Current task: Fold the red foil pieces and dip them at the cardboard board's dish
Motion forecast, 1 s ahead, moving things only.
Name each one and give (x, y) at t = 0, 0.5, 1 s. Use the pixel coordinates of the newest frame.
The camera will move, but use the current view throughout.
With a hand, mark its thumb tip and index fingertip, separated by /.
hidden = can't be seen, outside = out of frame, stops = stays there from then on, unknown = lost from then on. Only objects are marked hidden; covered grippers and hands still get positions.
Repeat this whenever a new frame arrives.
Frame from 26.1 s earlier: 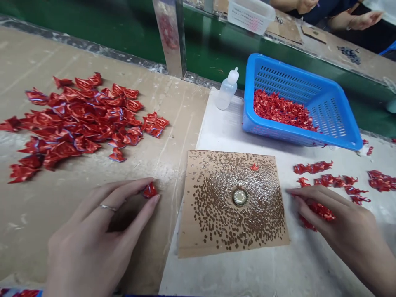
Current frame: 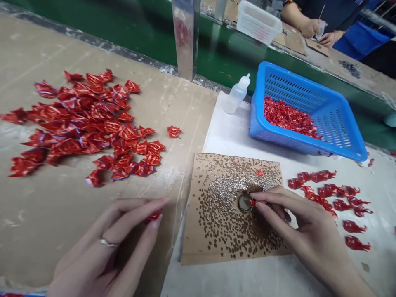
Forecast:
red foil piece with blue-white stripe: (154, 216) (150, 211) (202, 219)
small red foil piece: (252, 202) (250, 201) (278, 215)
left hand: (150, 223)/(160, 200) (137, 221)/(149, 190) (189, 232)/(198, 209)
right hand: (258, 203)/(250, 201) (258, 205)/(249, 202) (279, 209)/(272, 204)

